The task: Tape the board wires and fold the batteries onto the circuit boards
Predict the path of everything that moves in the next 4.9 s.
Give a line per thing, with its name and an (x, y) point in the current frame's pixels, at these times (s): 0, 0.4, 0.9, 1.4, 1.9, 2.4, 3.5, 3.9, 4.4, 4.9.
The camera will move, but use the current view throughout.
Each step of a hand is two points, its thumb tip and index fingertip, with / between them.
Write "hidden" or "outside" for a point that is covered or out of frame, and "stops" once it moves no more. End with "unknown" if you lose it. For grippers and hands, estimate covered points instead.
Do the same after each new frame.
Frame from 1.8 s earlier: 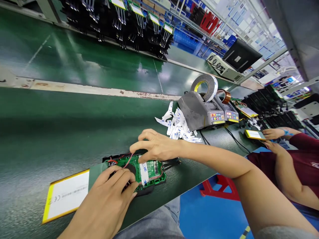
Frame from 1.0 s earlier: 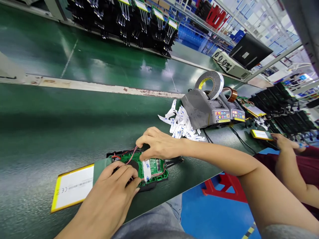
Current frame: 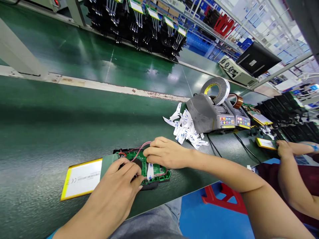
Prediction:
white tape backing strip with blue print: (151, 171) (151, 171) (152, 170) (201, 137) hidden hidden hidden hidden hidden hidden
left hand: (141, 178)/(142, 186) (141, 178)/(143, 184) (143, 177)/(143, 181) (142, 182)/(146, 178) (150, 146)/(145, 150) (122, 158)/(144, 158) unknown
right hand: (149, 160)/(149, 160) (152, 153)/(155, 157) (155, 162)/(155, 161) (193, 148)/(191, 142) (161, 157)/(157, 148) (163, 152)/(157, 148) (164, 152)/(159, 150) (163, 152)/(158, 149) (154, 173)/(152, 153) (154, 171)/(149, 154)

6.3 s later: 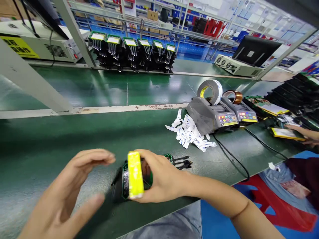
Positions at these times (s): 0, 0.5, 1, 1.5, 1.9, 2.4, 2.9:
silver pouch battery with yellow edges: (134, 175) (157, 173) (165, 172) (165, 172) (165, 172) (165, 172) (162, 169)
left hand: (109, 176)/(113, 161) (134, 168)/(137, 168) (138, 168)/(138, 173) (138, 175)/(143, 175) (134, 189)/(139, 184) (134, 185)/(139, 175) (132, 184)/(140, 169)
right hand: (127, 205)/(126, 157) (147, 201)/(147, 159) (164, 194)/(170, 158) (166, 194)/(172, 158) (167, 193)/(173, 157) (167, 191)/(172, 156) (160, 189)/(166, 154)

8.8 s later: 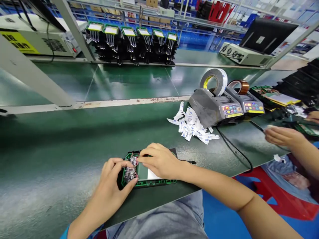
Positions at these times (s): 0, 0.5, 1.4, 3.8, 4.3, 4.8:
silver pouch battery with yellow edges: (154, 171) (156, 170) (161, 160) stops
piece of translucent yellow tape: hidden hidden hidden hidden (251, 113) (155, 168)
left hand: (134, 176)/(131, 167) (133, 167)/(130, 158) (136, 166)/(130, 159) unknown
right hand: (141, 165)/(136, 163) (138, 165)/(137, 163) (134, 163)/(134, 163) (242, 119)/(237, 120) (258, 109)/(257, 110) (158, 167)/(161, 166)

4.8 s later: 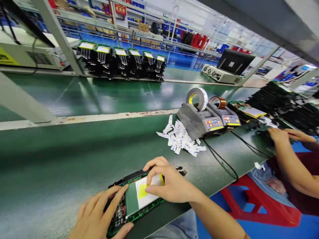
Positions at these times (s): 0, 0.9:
green circuit board with wires and black cables: (136, 198) (130, 205)
piece of translucent yellow tape: (143, 191) (134, 187)
right hand: (146, 189)/(149, 188) (131, 192)/(133, 182)

